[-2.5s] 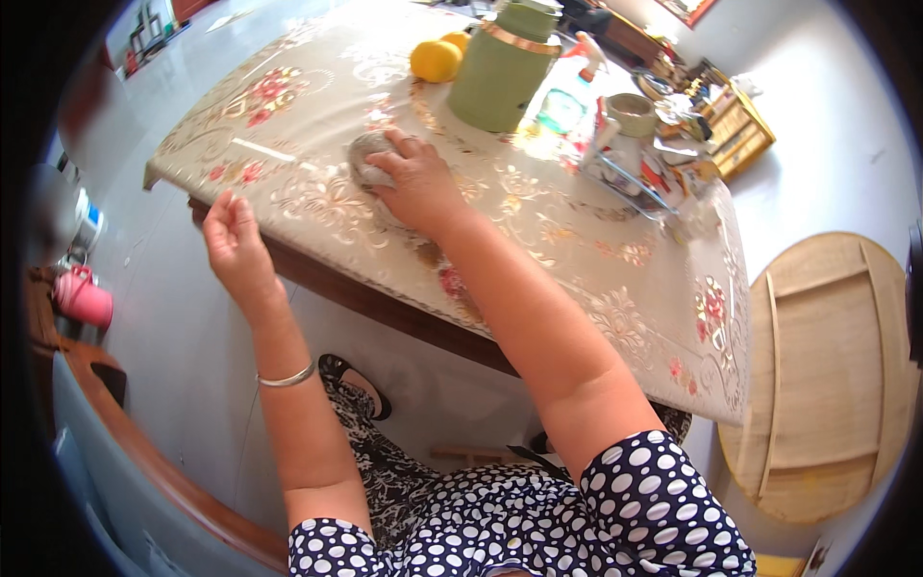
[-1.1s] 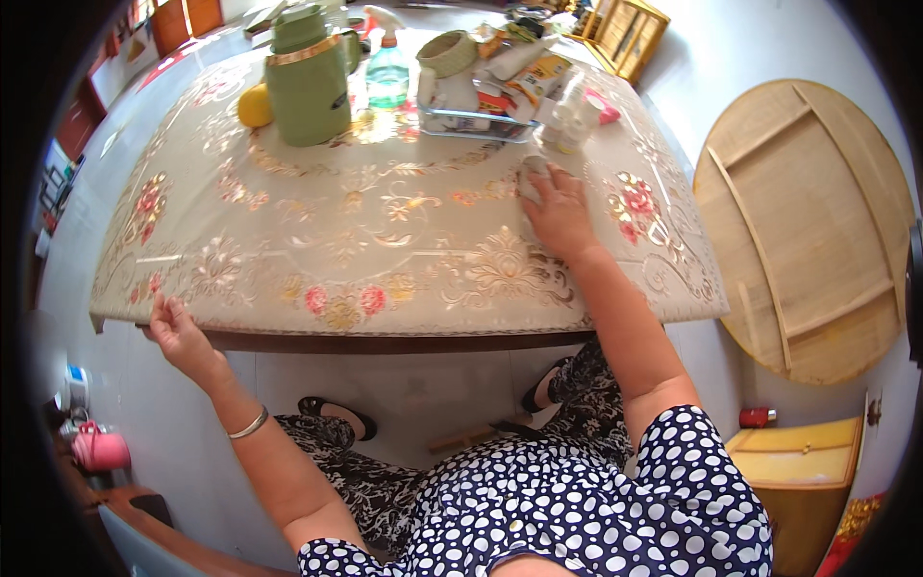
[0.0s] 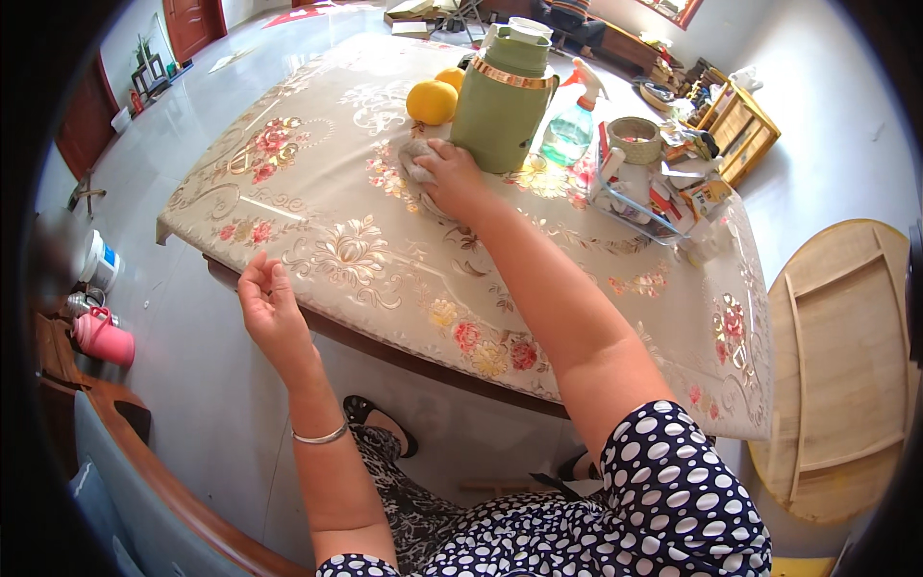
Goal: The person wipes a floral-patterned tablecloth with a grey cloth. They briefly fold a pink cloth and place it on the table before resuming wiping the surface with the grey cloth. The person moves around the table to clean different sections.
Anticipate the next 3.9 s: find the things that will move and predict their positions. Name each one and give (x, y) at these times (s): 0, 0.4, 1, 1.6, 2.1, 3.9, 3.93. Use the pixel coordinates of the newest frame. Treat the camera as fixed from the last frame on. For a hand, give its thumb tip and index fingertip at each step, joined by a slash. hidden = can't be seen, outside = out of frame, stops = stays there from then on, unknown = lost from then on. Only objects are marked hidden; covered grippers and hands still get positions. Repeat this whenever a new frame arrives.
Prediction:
grey cloth: (418, 160) (567, 214) (739, 376) (545, 197) (531, 188) (416, 251) (392, 253)
left hand: (277, 268)/(266, 255) (281, 258)/(271, 246) (269, 268)/(258, 255) (292, 259)/(282, 245) (285, 261)/(275, 248) (278, 259)/(267, 247) (278, 259)/(267, 247)
right hand: (424, 186)/(416, 161) (570, 242)/(565, 214) (732, 379)/(739, 364) (544, 226)/(544, 191) (528, 213)/(524, 183) (417, 295)/(408, 254) (390, 297)/(379, 257)

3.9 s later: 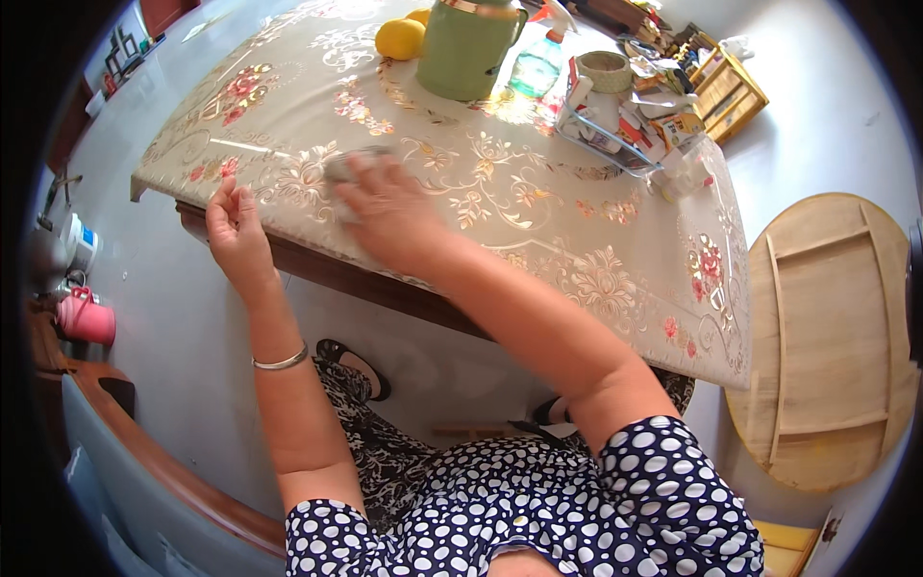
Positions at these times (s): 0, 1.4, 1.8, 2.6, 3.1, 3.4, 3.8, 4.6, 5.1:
grey cloth: (353, 176) (711, 302) (582, 200) (629, 195) (740, 337) (709, 298) (612, 199) (366, 89) (225, 163)
left hand: (243, 190)/(233, 180) (255, 187)/(245, 177) (253, 184)/(246, 175) (256, 180)/(247, 169) (265, 180)/(254, 170) (264, 182)/(253, 172) (245, 187)/(235, 177) (246, 213)/(235, 199) (228, 210)/(211, 200)
right hand: (351, 220)/(341, 182) (706, 303)/(716, 288) (574, 228)/(577, 195) (626, 216)/(630, 190) (736, 338)/(745, 328) (702, 309)/(710, 293) (604, 222)/(610, 196) (370, 110)/(364, 85) (237, 195)/(221, 169)

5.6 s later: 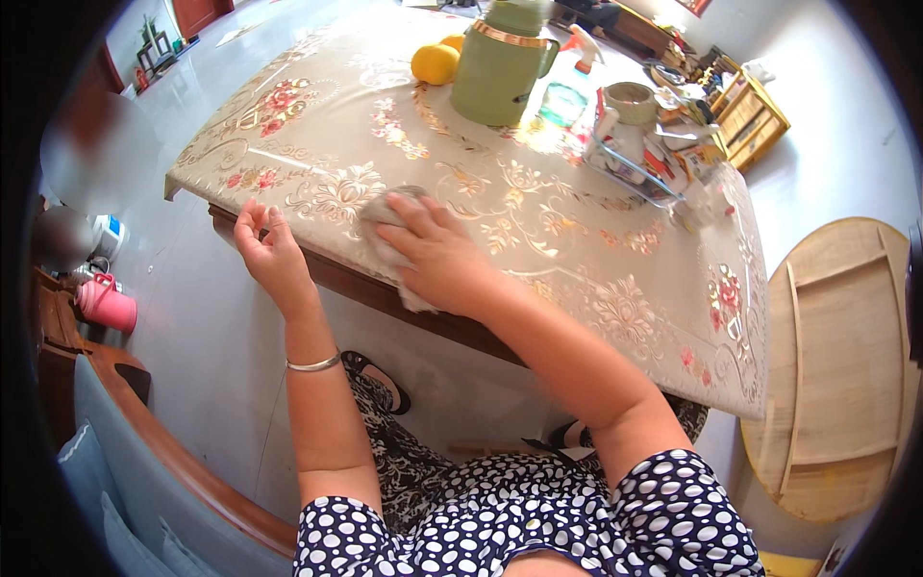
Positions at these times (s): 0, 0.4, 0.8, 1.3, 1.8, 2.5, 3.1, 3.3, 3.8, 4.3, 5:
grey cloth: (392, 224) (710, 341) (728, 351) (553, 217) (301, 198) (462, 285) (725, 384) (714, 378) (596, 328) (336, 222) (512, 166)
left hand: (272, 209)/(255, 201) (285, 205)/(268, 197) (283, 204)/(267, 196) (265, 208)/(251, 200) (246, 216)/(234, 209) (253, 209)/(243, 203) (285, 199)/(272, 191) (283, 201)/(270, 194) (287, 206)/(273, 198) (272, 207)/(261, 197) (282, 200)/(272, 189)
right hand: (402, 269)/(385, 227) (705, 360)/(710, 337) (731, 345)/(740, 330) (552, 247)/(551, 212) (305, 238)/(292, 196) (488, 321)/(458, 292) (710, 406)/(730, 379) (697, 403)/(716, 373) (595, 354)/(590, 326) (343, 261)/(321, 222) (513, 189)/(512, 166)

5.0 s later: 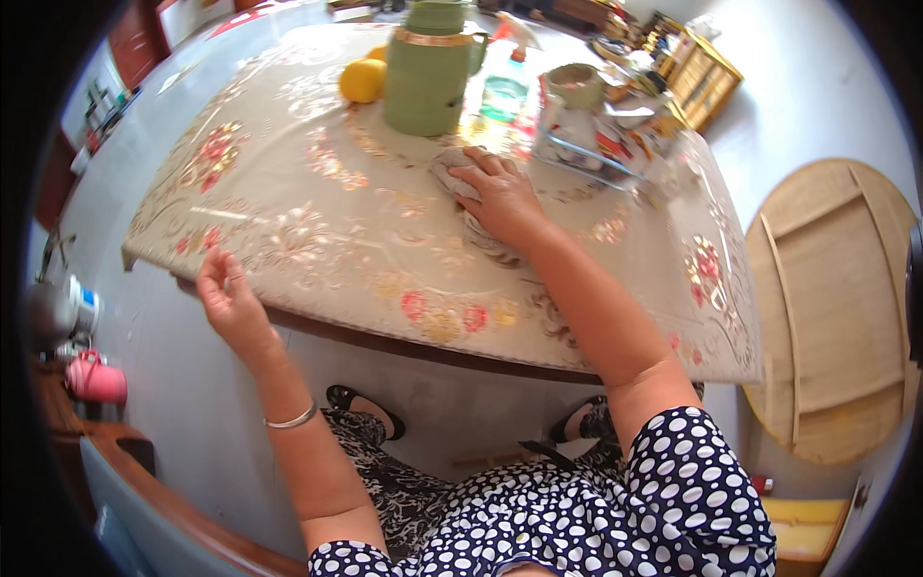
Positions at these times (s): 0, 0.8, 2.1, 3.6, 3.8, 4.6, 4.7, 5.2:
grey cloth: (457, 175) (744, 320) (475, 129) (723, 316) (678, 274) (247, 247) (280, 209) (549, 198)
left hand: (229, 259)/(218, 248) (245, 252)/(235, 241) (231, 270)/(217, 258) (234, 267)/(222, 258) (232, 269)/(221, 260) (225, 263)/(214, 255) (222, 263)/(210, 254) (230, 252)/(222, 240)
right hand: (462, 198)/(457, 174) (739, 319)/(748, 311) (473, 148)/(474, 122) (717, 316)/(726, 300) (670, 293)/(677, 269) (256, 281)/(248, 249) (280, 240)/(277, 213) (547, 218)/(547, 189)

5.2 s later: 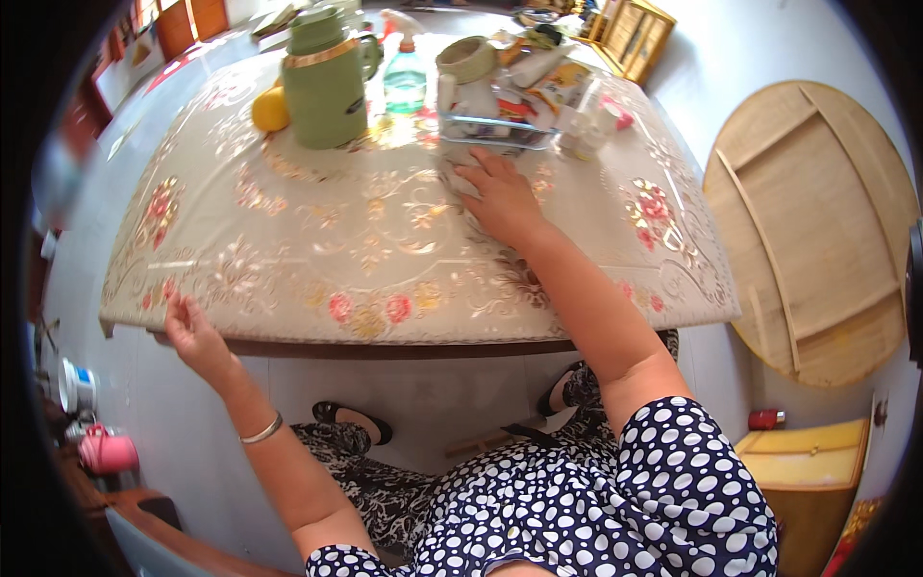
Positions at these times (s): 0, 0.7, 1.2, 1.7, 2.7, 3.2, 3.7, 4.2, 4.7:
grey cloth: (464, 176) (720, 277) (593, 278) (286, 295) (524, 308) (698, 295) (733, 293) (718, 273) (547, 277)
left hand: (185, 299)/(177, 290) (191, 298)/(181, 290) (184, 309)/(174, 302) (182, 315)/(173, 310) (183, 304)/(176, 293) (189, 288)/(180, 280) (194, 292)/(187, 284) (197, 294)/(193, 285) (191, 307)/(187, 298)
right hand: (467, 196)/(460, 168) (717, 277)/(726, 267) (595, 298)/(595, 273) (315, 333)/(280, 303) (550, 332)/(526, 318) (700, 314)/(700, 291) (733, 313)/(736, 287) (712, 280)/(723, 263) (563, 310)/(548, 274)

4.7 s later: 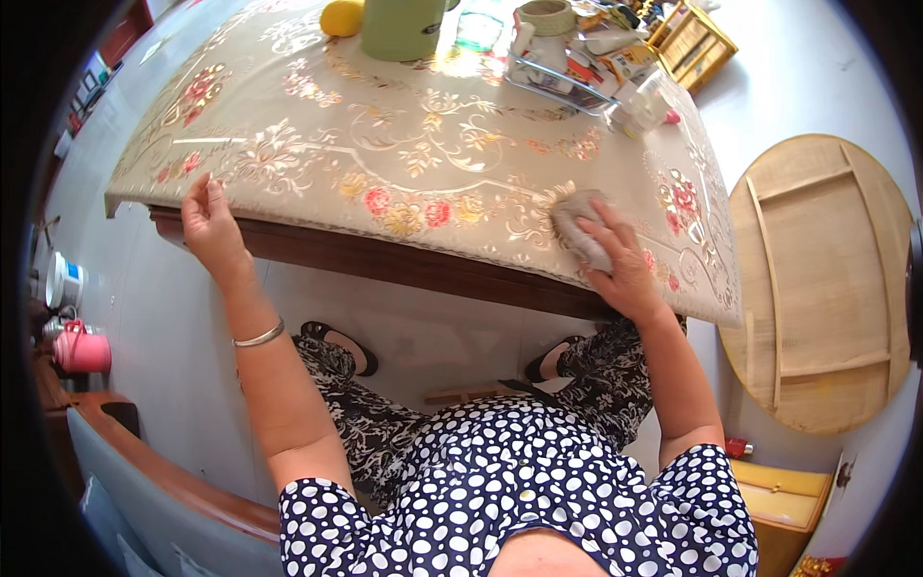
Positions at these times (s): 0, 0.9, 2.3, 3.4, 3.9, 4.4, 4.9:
grey cloth: (581, 226) (440, 149) (461, 100) (614, 155) (732, 286) (617, 200) (312, 157)
left hand: (211, 182)/(209, 174) (209, 184)/(205, 175) (227, 171)/(223, 164) (221, 177)/(216, 169) (230, 178)/(224, 170) (227, 175)/(222, 167) (214, 177)/(211, 170)
right hand: (589, 263)/(584, 223) (453, 186)/(441, 151) (458, 134)/(459, 97) (610, 176)/(619, 155) (724, 289)/(737, 284) (615, 230)/(622, 196) (326, 198)/(311, 155)

